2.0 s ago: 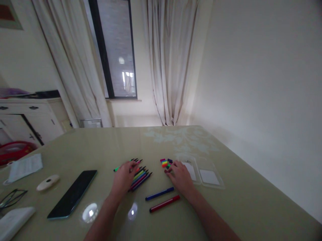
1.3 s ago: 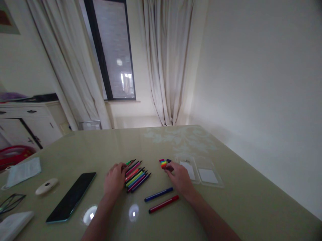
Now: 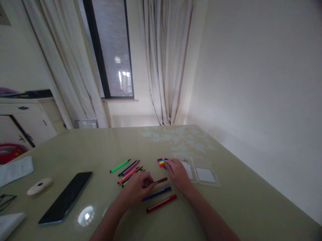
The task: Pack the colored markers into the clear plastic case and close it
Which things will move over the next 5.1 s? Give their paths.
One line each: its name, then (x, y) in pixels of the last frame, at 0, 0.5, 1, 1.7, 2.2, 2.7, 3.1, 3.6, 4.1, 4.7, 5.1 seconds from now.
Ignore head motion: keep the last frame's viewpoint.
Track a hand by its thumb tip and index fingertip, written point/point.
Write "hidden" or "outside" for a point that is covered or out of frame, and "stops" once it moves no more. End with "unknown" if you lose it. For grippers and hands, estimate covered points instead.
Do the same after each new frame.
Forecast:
brown marker: (156, 182) (155, 190) stops
orange marker: (127, 177) (130, 174) (149, 170) (153, 172) (155, 187) stops
dark green marker: (128, 168) (128, 168) (128, 168) (128, 168) (128, 168) (128, 168) (128, 168) (130, 167) (135, 165) (153, 170) (153, 172)
brown marker cap: (165, 179) (166, 186) (166, 186) (166, 186) hidden hidden hidden hidden hidden hidden hidden
orange marker cap: (162, 166) (161, 171) (162, 166) (159, 170) (164, 183) stops
left hand: (155, 184)/(154, 186) (129, 171)/(131, 174) (148, 170)/(149, 171) (153, 172)/(153, 174) (152, 179)/(151, 180) (135, 173)/(135, 173) (118, 166)/(119, 163) (126, 168)/(126, 168) (133, 165)/(136, 164) (150, 171)/(153, 170) (153, 172)/(154, 172)
right hand: (165, 164)/(161, 163) (162, 171)/(160, 170) (162, 164)/(160, 164) (160, 167)/(158, 170) (168, 167)/(166, 166) (167, 171)/(165, 171) (167, 171)/(165, 171) (166, 169)/(163, 167) (165, 166)/(162, 163) (161, 169)/(159, 167) (162, 165)/(160, 165)

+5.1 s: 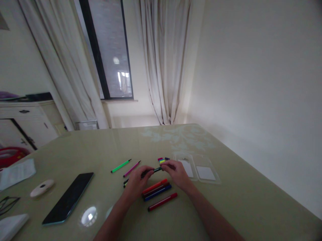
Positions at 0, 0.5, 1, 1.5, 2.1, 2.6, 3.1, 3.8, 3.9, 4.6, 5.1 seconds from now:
dark green marker: (153, 171) (154, 180) stops
bright green marker: (121, 166) (121, 166) (134, 161) (151, 169) (152, 169) (157, 182) stops
yellow marker: (136, 176) (136, 176) (136, 176) hidden hidden hidden (137, 176) (149, 169) (150, 169) stops
dark green marker cap: (160, 169) (163, 176) (163, 176) (163, 176) (163, 176) hidden hidden hidden hidden hidden hidden
bright green marker cap: hidden (167, 166) (168, 167) (164, 164) (161, 167) (165, 178) (165, 178) (165, 178) (165, 178) hidden hidden
yellow marker cap: (163, 162) (163, 162) (163, 162) (163, 162) (163, 162) (163, 164) (164, 167) (161, 164) (161, 164) (160, 168) (160, 168)
left hand: (153, 171)/(154, 172) (145, 170)/(147, 171) (131, 164)/(132, 163) (147, 171)/(149, 168) (149, 172)/(152, 170) (151, 182)/(151, 177) (135, 172)/(135, 175) (148, 171)/(148, 171) (148, 171)/(149, 172) (149, 172)/(150, 173) (150, 173)/(151, 172)
right hand: (162, 164)/(160, 164) (169, 167)/(167, 167) (169, 168)/(168, 167) (164, 165)/(163, 164) (162, 168)/(161, 167) (164, 165)/(159, 161) (165, 167)/(162, 166) (163, 164)/(161, 162) (162, 164)/(160, 162) (160, 167)/(159, 166) (160, 168)/(158, 166)

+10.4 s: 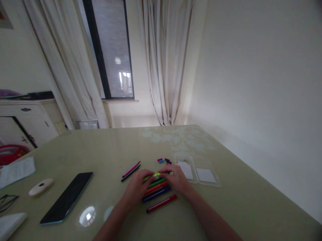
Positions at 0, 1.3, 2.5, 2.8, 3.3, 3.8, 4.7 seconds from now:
left hand: (156, 176)/(157, 177) (153, 176)/(154, 176) (155, 177)/(154, 174) (155, 177)/(154, 175) (140, 172)/(142, 173) (145, 169)/(146, 168) (145, 172)/(144, 166)
right hand: (159, 174)/(158, 173) (167, 166)/(162, 161) (157, 171)/(156, 177) (156, 171)/(156, 176) (162, 163)/(160, 162) (157, 163)/(155, 163) (160, 162)/(158, 161)

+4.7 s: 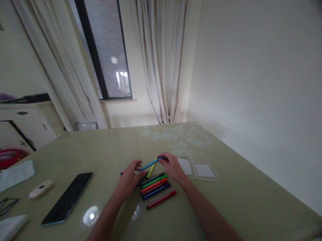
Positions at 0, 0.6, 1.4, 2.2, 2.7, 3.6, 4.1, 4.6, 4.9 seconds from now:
light blue marker: (149, 165) (152, 175) stops
dark violet marker: hidden (138, 179) (141, 172) (143, 165) (144, 167) (144, 166) (147, 166) (150, 168) (150, 172)
light blue marker cap: (158, 160) (161, 169) (161, 169) (161, 169) (161, 169) (161, 169) hidden hidden hidden
dark violet marker cap: (166, 157) (166, 157) (166, 157) (166, 157) (165, 161) (162, 160) (156, 164) (157, 164) (158, 167)
left hand: (144, 171)/(143, 165) (138, 175)/(139, 174) (140, 172)/(141, 173) (143, 167)/(144, 165) (144, 168)/(145, 167) (143, 167)/(146, 166) (146, 167)/(148, 167) (149, 169)/(151, 168) (146, 168)/(148, 169)
right hand: (159, 160)/(157, 159) (163, 164)/(155, 160) (170, 155)/(167, 153) (168, 158)/(165, 156) (167, 160)/(167, 160) (163, 159)/(161, 160) (155, 163)/(153, 163) (164, 153)/(162, 155) (168, 165)/(169, 166)

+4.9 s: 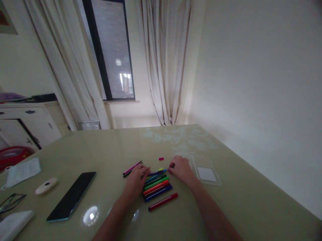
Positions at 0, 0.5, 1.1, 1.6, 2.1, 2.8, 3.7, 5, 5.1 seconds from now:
pink marker: (132, 168) (132, 168) (134, 168) (149, 165) (153, 166) (154, 168) (150, 181) stops
crimson marker: hidden (137, 174) (137, 174) hidden hidden hidden (138, 172) (152, 172) (150, 175)
pink marker cap: (170, 170) (169, 163) (162, 162) (162, 160) (160, 163) (160, 166) (159, 176) stops
crimson marker cap: (162, 159) (162, 159) (162, 159) (162, 159) (162, 159) (162, 159) (163, 163) (158, 169) (158, 172)
left hand: (148, 170)/(150, 170) (137, 170)/(135, 173) (129, 168)/(130, 170) (144, 166)/(146, 165) (148, 169)/(150, 168) (150, 169)/(153, 169) (137, 171)/(137, 174) (148, 170)/(149, 171) (141, 169)/(142, 168)
right hand: (170, 167)/(171, 168) (168, 163)/(168, 164) (161, 162)/(160, 160) (161, 160)/(160, 159) (159, 164)/(159, 162) (159, 167)/(158, 166) (164, 163)/(163, 164) (173, 155)/(171, 156) (173, 159)/(173, 160)

